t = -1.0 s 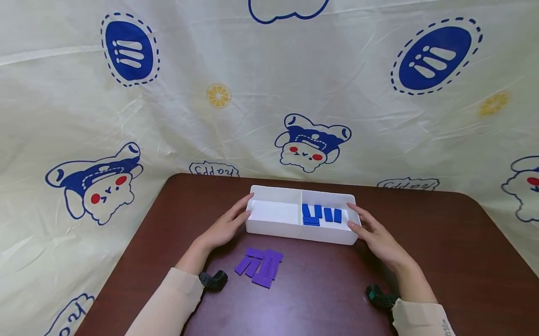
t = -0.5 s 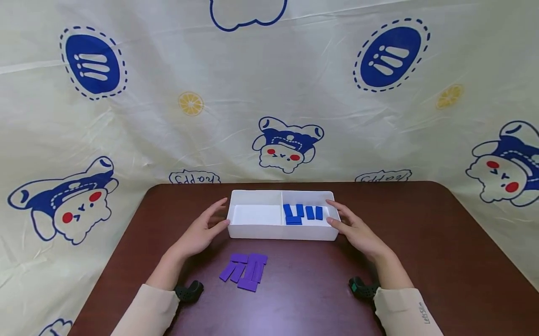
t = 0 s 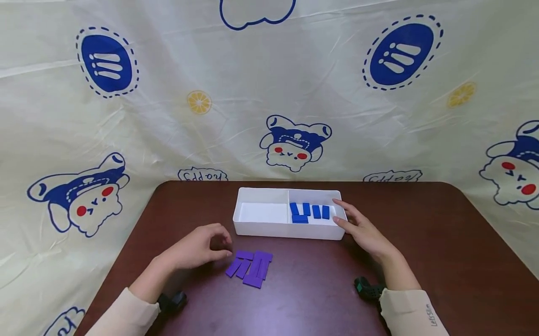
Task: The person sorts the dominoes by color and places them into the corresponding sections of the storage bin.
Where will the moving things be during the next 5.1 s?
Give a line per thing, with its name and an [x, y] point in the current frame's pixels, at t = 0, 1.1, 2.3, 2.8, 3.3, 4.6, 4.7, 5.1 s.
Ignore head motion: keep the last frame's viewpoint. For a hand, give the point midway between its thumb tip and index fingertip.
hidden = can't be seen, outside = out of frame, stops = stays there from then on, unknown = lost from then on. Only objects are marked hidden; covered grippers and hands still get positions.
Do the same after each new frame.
purple domino: [232, 268] [234, 267] [234, 256] [231, 239] [232, 215] [246, 201] stops
left hand: [241, 248] [245, 266] [245, 255] [243, 240] [245, 217] [258, 203] [258, 203] [259, 207]

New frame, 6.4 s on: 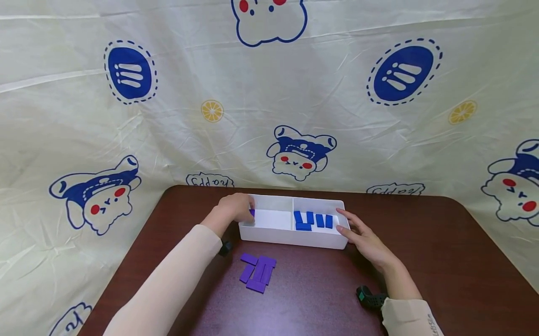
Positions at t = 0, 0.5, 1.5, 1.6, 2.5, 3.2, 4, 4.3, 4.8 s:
left hand: [263, 215] [264, 215] [263, 214] [264, 213] [260, 210] [253, 229] [259, 274] stops

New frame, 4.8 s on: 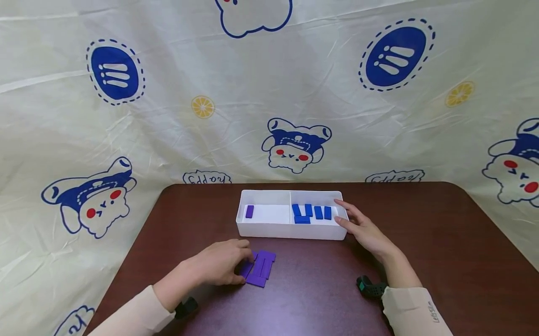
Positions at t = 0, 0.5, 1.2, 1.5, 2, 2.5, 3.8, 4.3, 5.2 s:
purple domino: [247, 270] [246, 268] [245, 266] [245, 261] [246, 249] [247, 235] [247, 209] [250, 206] [257, 208]
left hand: [258, 270] [258, 269] [257, 264] [257, 260] [259, 249] [259, 236] [260, 210] [263, 208] [269, 210]

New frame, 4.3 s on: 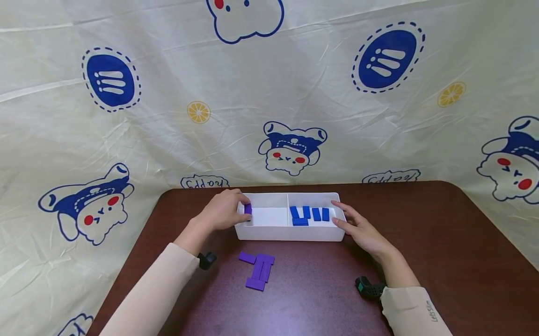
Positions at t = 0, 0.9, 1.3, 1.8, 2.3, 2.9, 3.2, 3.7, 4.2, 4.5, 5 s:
purple domino: [248, 209] [255, 211] [256, 212] stops

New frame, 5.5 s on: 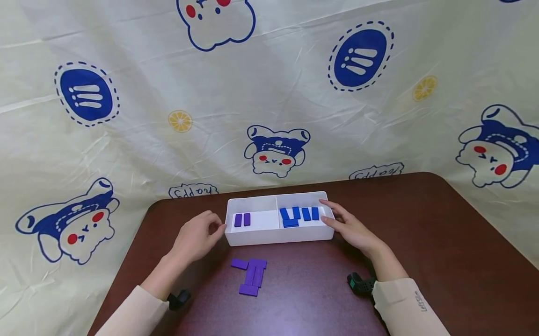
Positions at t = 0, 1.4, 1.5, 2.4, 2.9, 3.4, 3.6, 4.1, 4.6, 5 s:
purple domino: [239, 264] [240, 261] [240, 261] [240, 262] [239, 260] [239, 256] [239, 254] [240, 249] [241, 241] [241, 235]
left hand: [234, 226] [251, 260] [251, 260] [251, 260] [250, 258] [250, 255] [250, 254] [251, 248] [251, 241] [251, 235]

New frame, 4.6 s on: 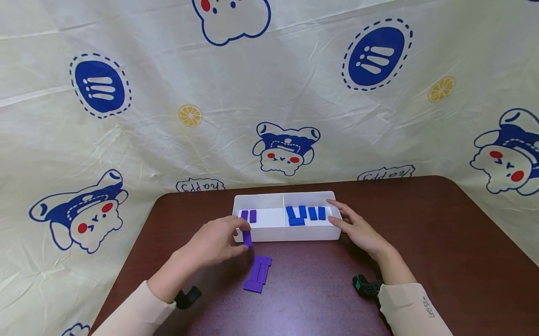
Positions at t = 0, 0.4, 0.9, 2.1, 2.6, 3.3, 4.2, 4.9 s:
purple domino: [247, 238] [247, 232] [247, 223] [254, 213] [258, 213] [260, 215] stops
left hand: [257, 239] [257, 232] [258, 224] [264, 212] [268, 213] stops

